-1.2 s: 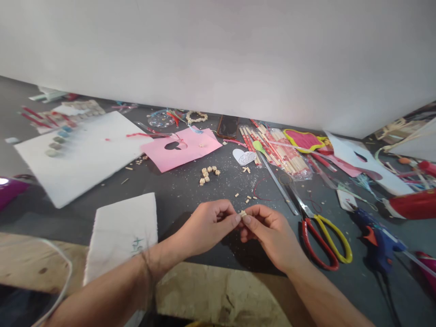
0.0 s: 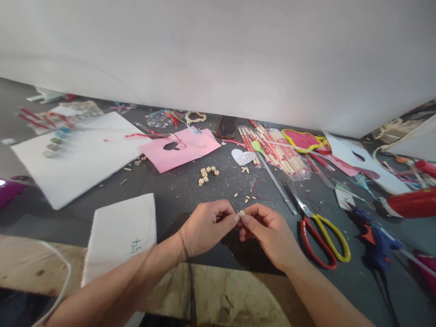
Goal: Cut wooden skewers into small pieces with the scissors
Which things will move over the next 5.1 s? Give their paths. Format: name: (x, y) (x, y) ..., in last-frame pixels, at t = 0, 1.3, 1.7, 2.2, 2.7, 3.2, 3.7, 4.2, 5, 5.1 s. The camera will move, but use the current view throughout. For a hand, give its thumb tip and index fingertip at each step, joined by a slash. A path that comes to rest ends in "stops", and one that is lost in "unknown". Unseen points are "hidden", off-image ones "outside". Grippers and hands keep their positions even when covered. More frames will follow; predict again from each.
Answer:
scissors with red and yellow handles: (311, 220) (311, 219) (337, 223) (271, 221) (256, 222) (255, 225) (255, 229) stops
short wooden skewer piece: (241, 213) (232, 209) (234, 209) (220, 187) (227, 192) (232, 197) (233, 200) (233, 198) (230, 201) (230, 202)
left hand: (238, 216)/(234, 226) (236, 205)/(229, 217) (236, 206)/(230, 217) (223, 189)/(216, 201) (225, 194)/(226, 202) (228, 201)/(230, 207) (228, 203)/(229, 211) (229, 201)/(230, 208) (231, 202)/(228, 210) (231, 202)/(227, 210)
right hand: (242, 216)/(240, 219) (316, 231)/(318, 221) (336, 230)/(342, 219) (264, 247)/(266, 201) (250, 244)/(249, 205) (248, 250)/(246, 207) (252, 238)/(247, 207) (249, 237)/(246, 208) (247, 242)/(246, 205) (247, 242)/(246, 205)

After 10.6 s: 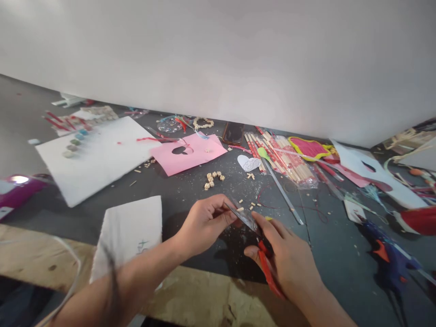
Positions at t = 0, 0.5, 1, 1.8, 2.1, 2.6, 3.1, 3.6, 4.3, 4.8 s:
right hand: (250, 245)/(252, 214) (248, 247)/(252, 215) (250, 245)/(253, 220) (250, 246)/(254, 217) (251, 245)/(254, 223) (250, 248)/(254, 214) (250, 246)/(252, 220) (250, 246)/(254, 218) (251, 245)/(254, 222) (249, 251)/(254, 217)

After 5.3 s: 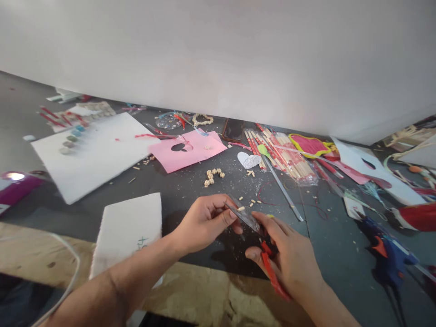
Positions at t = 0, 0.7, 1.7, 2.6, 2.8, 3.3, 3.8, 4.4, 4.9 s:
right hand: (249, 246)/(253, 214) (253, 241)/(254, 218) (252, 241)/(253, 216) (253, 242)/(254, 215) (253, 242)/(254, 219) (252, 243)/(253, 217) (252, 241)/(255, 216) (251, 242)/(255, 214) (253, 242)/(251, 223)

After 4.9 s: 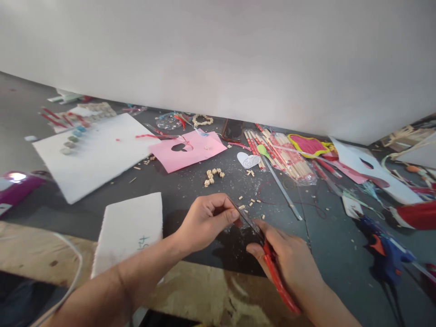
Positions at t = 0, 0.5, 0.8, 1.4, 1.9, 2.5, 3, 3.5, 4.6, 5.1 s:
right hand: (252, 240)/(251, 222) (249, 241)/(253, 213) (251, 242)/(252, 220) (249, 247)/(256, 210) (246, 249)/(255, 207) (251, 240)/(254, 217) (245, 248)/(253, 212) (251, 242)/(254, 218) (250, 247)/(259, 209) (248, 249)/(255, 210)

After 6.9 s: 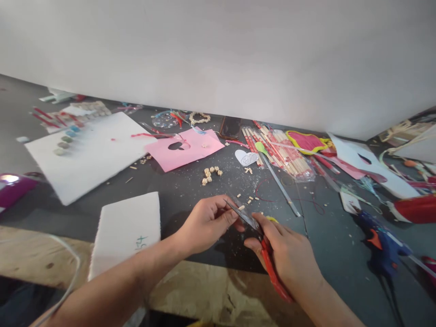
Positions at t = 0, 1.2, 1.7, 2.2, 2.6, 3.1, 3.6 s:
right hand: (250, 238)/(254, 215) (251, 236)/(252, 215) (252, 243)/(248, 226) (247, 245)/(254, 209) (246, 244)/(252, 210) (251, 238)/(251, 221) (251, 238)/(251, 220)

